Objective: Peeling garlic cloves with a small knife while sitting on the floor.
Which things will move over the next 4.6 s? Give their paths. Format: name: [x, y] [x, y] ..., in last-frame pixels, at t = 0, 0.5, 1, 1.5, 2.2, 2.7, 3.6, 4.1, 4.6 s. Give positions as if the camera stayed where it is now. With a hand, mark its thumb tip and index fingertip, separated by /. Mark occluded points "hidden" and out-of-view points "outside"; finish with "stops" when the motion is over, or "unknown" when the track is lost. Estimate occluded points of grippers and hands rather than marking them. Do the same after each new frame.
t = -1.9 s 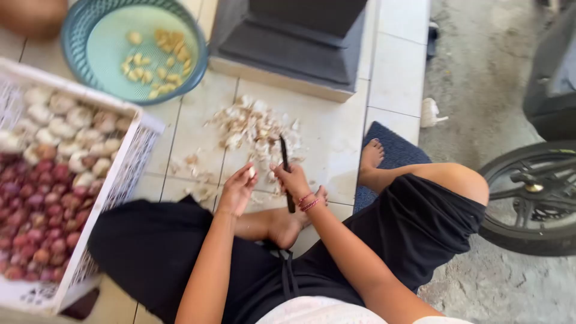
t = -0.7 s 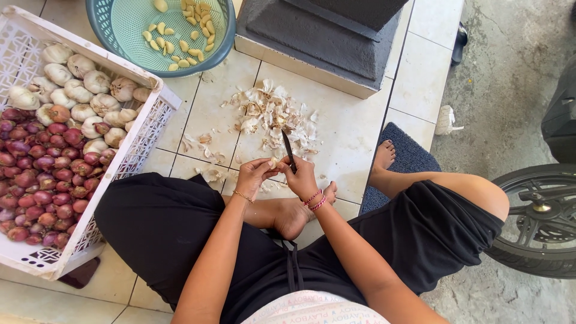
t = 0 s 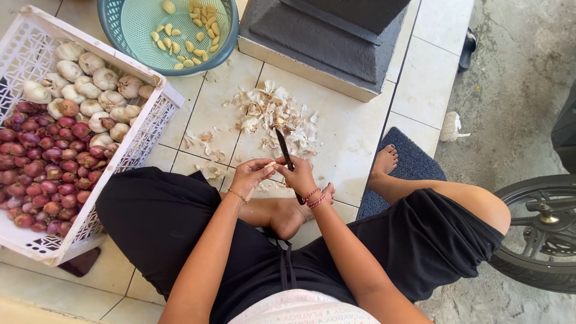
small black knife: [287, 158] [288, 157] [307, 155] [311, 153] [284, 159] [294, 162] [276, 168] [279, 166] [281, 169]
garlic clove: [271, 166] [277, 168] [172, 48] hidden hidden hidden hidden hidden hidden
left hand: [269, 167]/[271, 161] [275, 171]/[277, 166] [183, 54]/[194, 61] [279, 163]/[279, 153] [270, 162]/[272, 157] [268, 164]/[272, 162] [264, 160]/[266, 157] [264, 160]/[266, 158] [265, 160]/[262, 153]
right hand: [275, 166]/[276, 163] [281, 161]/[279, 165] [296, 154]/[298, 156] [301, 154]/[308, 154] [279, 162]/[278, 152] [283, 163]/[285, 169] [275, 169]/[273, 153] [279, 164]/[273, 157] [279, 162]/[272, 156]

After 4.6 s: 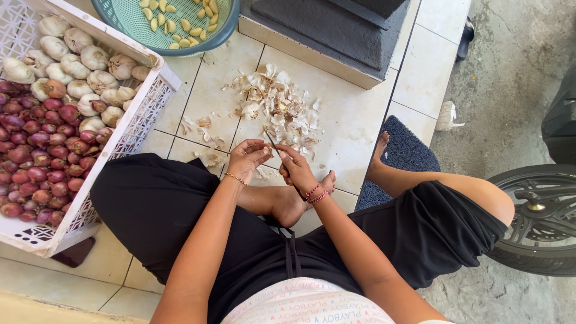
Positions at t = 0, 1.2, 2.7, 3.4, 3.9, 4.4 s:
small black knife: [282, 160] [310, 142] [275, 161] [279, 154] [273, 160] [274, 157]
left hand: [265, 150]/[262, 142] [270, 132]/[273, 133] [258, 153]/[260, 146] stops
right hand: [281, 153]/[273, 146] [301, 140]/[298, 136] [277, 166]/[266, 145] [280, 156]/[273, 142] [277, 163]/[270, 142] [276, 161]/[269, 148]

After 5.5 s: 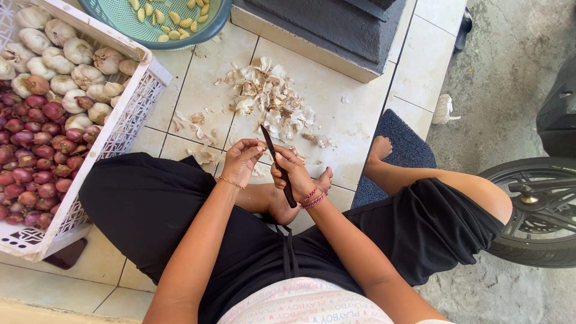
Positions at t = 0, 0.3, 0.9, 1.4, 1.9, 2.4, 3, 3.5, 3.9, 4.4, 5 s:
small black knife: [276, 159] [276, 159] [286, 157] [298, 149] [317, 146] [343, 147] [282, 160] [298, 153] [303, 156] [280, 160] [279, 160]
left hand: [258, 147]/[256, 142] [260, 148]/[259, 143] [256, 148]/[256, 147] [256, 147]/[252, 141] [199, 65]/[180, 58] [294, 154]/[301, 148] [269, 156]/[266, 149] [273, 157]/[275, 153] [263, 148]/[266, 143] [268, 152]/[268, 147] [271, 155]/[272, 150]
right hand: [279, 156]/[269, 146] [279, 156]/[269, 146] [287, 150]/[279, 140] [285, 151]/[289, 153] [307, 145]/[311, 138] [338, 140]/[344, 133] [284, 160]/[281, 144] [281, 160]/[280, 155] [287, 155]/[291, 151] [281, 163]/[276, 143] [280, 162]/[276, 148]

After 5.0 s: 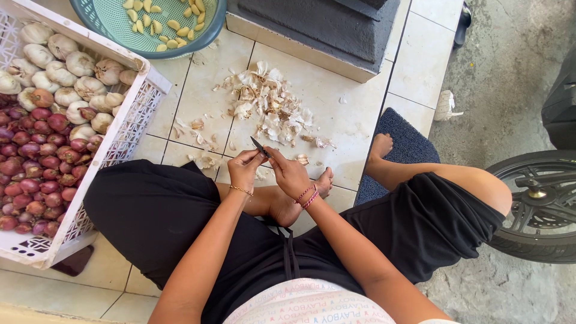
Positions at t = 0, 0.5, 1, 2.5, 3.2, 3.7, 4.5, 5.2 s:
left hand: [262, 153]/[263, 149] [260, 151]/[258, 145] [258, 147]/[256, 140] [258, 148]/[257, 142] [253, 145]/[253, 141] [252, 144]/[253, 141] [257, 147]/[256, 136] [256, 147]/[256, 140]
right hand: [270, 160]/[265, 146] [279, 152]/[273, 149] [275, 156]/[268, 152] [271, 158]/[266, 139] [269, 160]/[265, 140] [270, 159]/[266, 139] [278, 153]/[270, 142] [279, 155]/[270, 145]

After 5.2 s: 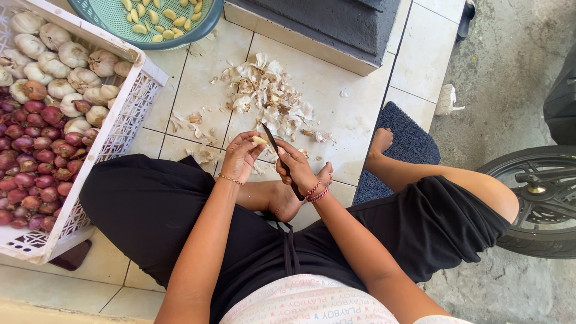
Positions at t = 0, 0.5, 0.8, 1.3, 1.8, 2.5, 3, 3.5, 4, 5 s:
small black knife: [279, 155] [307, 147] [316, 144] [310, 143] [302, 158] [292, 146] [260, 159] [270, 143] [265, 151] [253, 148]
garlic clove: [259, 140] [194, 55] hidden hidden hidden hidden hidden hidden hidden hidden
whole garlic bulb: [103, 62] [103, 62] [103, 62] [103, 62] [103, 62] [103, 68] [119, 67] [220, 115] [232, 136] [233, 136]
left hand: [255, 142]/[256, 134] [185, 57]/[187, 56] [267, 126]/[269, 121] [266, 155]/[268, 150] [257, 153]/[257, 146] [110, 78]/[99, 63] [120, 68]/[113, 58] [224, 117]/[220, 104] [233, 131]/[235, 126] [226, 127]/[224, 130]
right hand: [280, 150]/[270, 140] [310, 135]/[306, 127] [312, 133]/[307, 133] [300, 148]/[304, 142] [297, 167]/[305, 161] [294, 157]/[298, 146] [258, 166]/[255, 154] [274, 149]/[274, 145] [270, 160]/[272, 160] [260, 160]/[269, 160]

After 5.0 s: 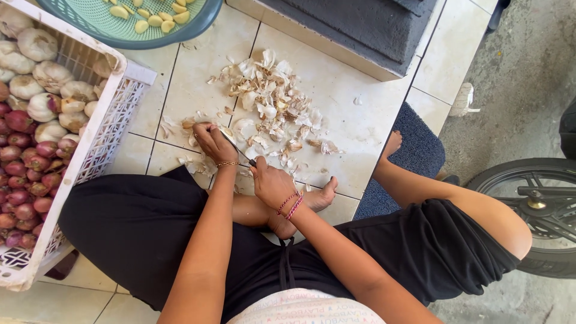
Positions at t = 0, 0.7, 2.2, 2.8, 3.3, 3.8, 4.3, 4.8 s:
small black knife: [245, 156] [238, 143] [241, 147] [235, 150] [232, 142] [226, 139] [234, 140] [238, 141]
whole garlic bulb: [221, 137] [221, 134] [221, 136] [217, 136] [216, 135] [210, 134] [215, 128] [222, 130]
right hand: [252, 170]/[262, 169] [243, 154]/[253, 152] [243, 158]/[254, 156] [242, 163]/[251, 159] [242, 155]/[250, 151] [239, 151]/[245, 145] [238, 153]/[249, 150] [246, 153]/[256, 150]

